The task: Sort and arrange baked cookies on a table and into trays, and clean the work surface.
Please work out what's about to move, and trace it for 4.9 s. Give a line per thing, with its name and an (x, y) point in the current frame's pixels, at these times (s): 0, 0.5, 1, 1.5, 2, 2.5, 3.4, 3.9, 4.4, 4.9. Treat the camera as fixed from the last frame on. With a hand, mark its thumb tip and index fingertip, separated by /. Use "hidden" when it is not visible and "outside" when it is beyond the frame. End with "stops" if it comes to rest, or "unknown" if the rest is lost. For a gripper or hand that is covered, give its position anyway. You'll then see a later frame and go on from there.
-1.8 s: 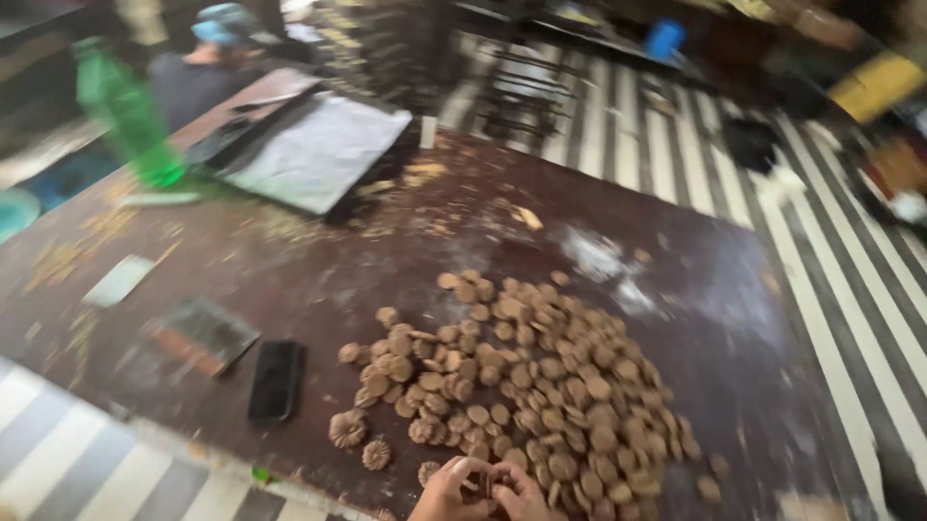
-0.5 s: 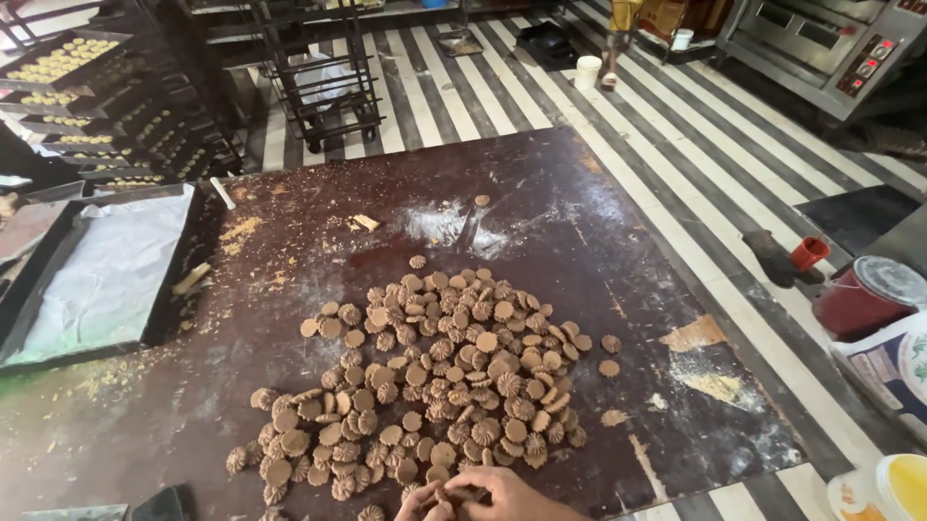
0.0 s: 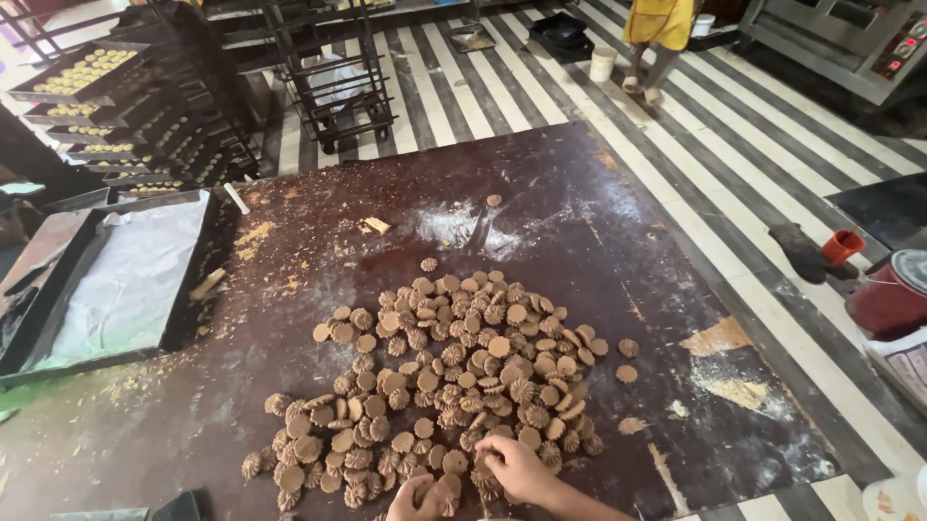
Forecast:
pile of brown cookies: (442, 384) (443, 395) (432, 392) (454, 394) (439, 388) (418, 384) (403, 407) (369, 408) (311, 400) (307, 396)
broken cookie piece: hidden hidden hidden hidden hidden hidden hidden hidden outside (105, 455)
left hand: (439, 482)/(430, 466) (426, 512)/(412, 485) (444, 520)/(437, 490) outside/(415, 516) (418, 502)/(413, 482) (432, 480)/(424, 451) outside outside outside (193, 506)/(199, 468)
right hand: (486, 456)/(479, 447) (511, 472)/(510, 439) (518, 465)/(510, 443) (447, 441)/(460, 420) (446, 453)/(447, 429) (452, 465)/(432, 464) (385, 470)/(380, 448) (285, 470)/(272, 447) (227, 493)/(239, 456) (255, 510)/(259, 486)

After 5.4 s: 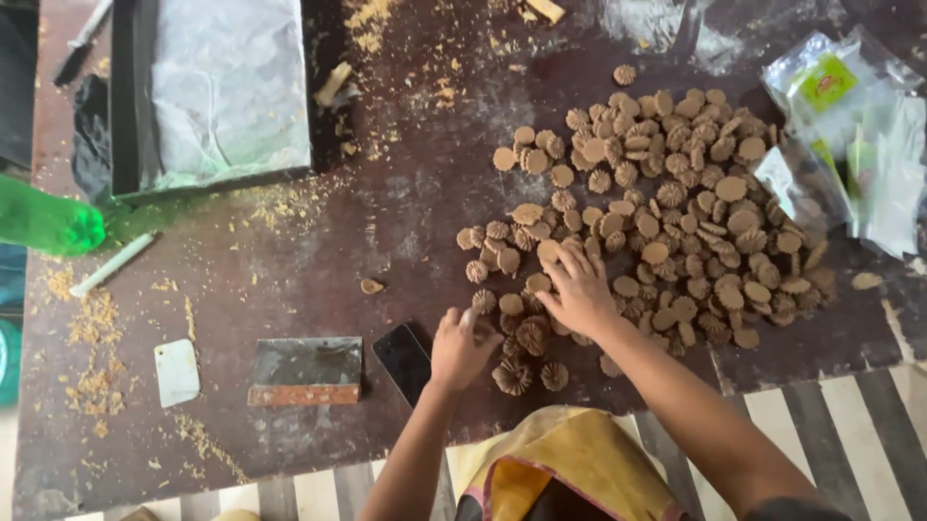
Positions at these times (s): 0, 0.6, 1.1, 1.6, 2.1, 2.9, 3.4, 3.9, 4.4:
pile of brown cookies: (645, 224) (648, 240) (633, 234) (636, 222) (621, 216) (631, 218) (631, 217) (618, 225) (636, 216)
left hand: (495, 335)/(479, 304) (455, 309)/(445, 293) (431, 248)/(424, 242) (430, 242)/(423, 238) (422, 243)/(413, 238) (424, 240)/(413, 236) (426, 243)/(415, 239) (425, 240)/(413, 236) (433, 240)/(423, 236)
right hand: (537, 296)/(540, 264) (511, 275)/(512, 246) (538, 198)/(538, 171) (537, 213)/(533, 204) (675, 163)/(690, 147) (603, 176)/(614, 151) (537, 188)/(535, 157) (567, 128)/(575, 93) (585, 281)/(594, 241)

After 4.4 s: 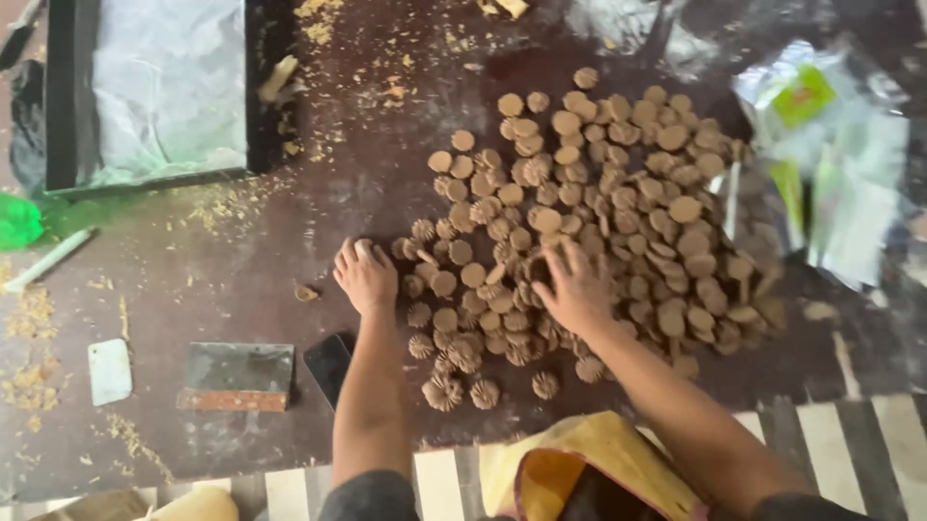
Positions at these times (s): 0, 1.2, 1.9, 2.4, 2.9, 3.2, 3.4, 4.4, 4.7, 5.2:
pile of brown cookies: (579, 232) (588, 247) (605, 251) (621, 262) (630, 244) (648, 265) (646, 268) (633, 246) (613, 233) (595, 240)
left hand: (380, 250)/(371, 245) (582, 360)/(564, 322) (717, 357)/(695, 310) (702, 338)/(688, 287) (719, 345)/(719, 323) (729, 354)/(709, 341) (749, 363)/(724, 353) (641, 364)/(613, 337) (614, 372)/(591, 329) (509, 322)/(499, 276)
right hand: (536, 293)/(545, 252) (737, 259)/(744, 235) (734, 243)/(727, 215) (702, 212)/(698, 173) (752, 299)/(746, 275) (795, 386)/(784, 348) (784, 387)/(775, 348) (694, 390)/(676, 354) (611, 350)/(599, 321) (527, 297)/(510, 258)

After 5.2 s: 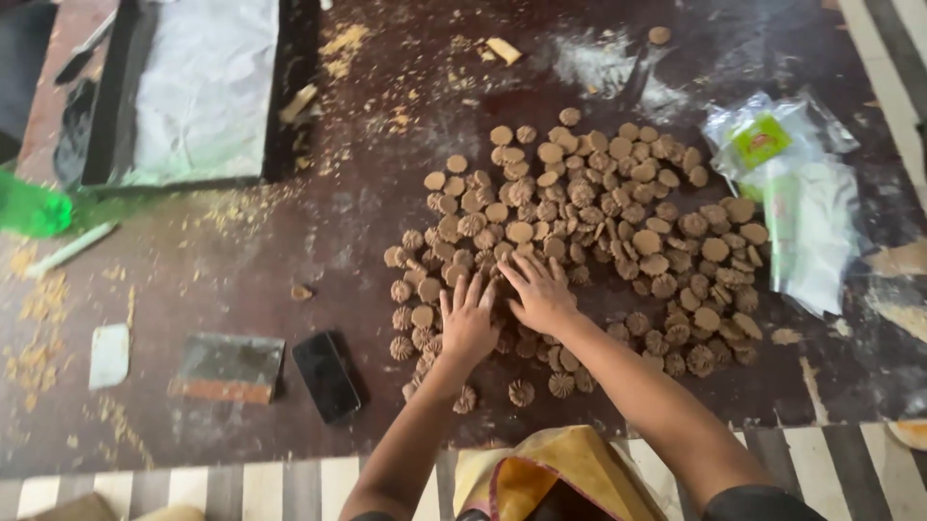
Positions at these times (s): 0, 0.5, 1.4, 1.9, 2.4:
pile of brown cookies: (579, 253) (560, 253) (574, 255) (590, 267) (605, 279)
left hand: (498, 322)/(491, 280) (495, 332)/(486, 297) (531, 301)/(529, 281) (643, 285)/(646, 253) (756, 357)/(755, 327)
right hand: (516, 301)/(503, 265) (531, 271)/(538, 238) (589, 336)/(594, 315) outside/(787, 511) outside

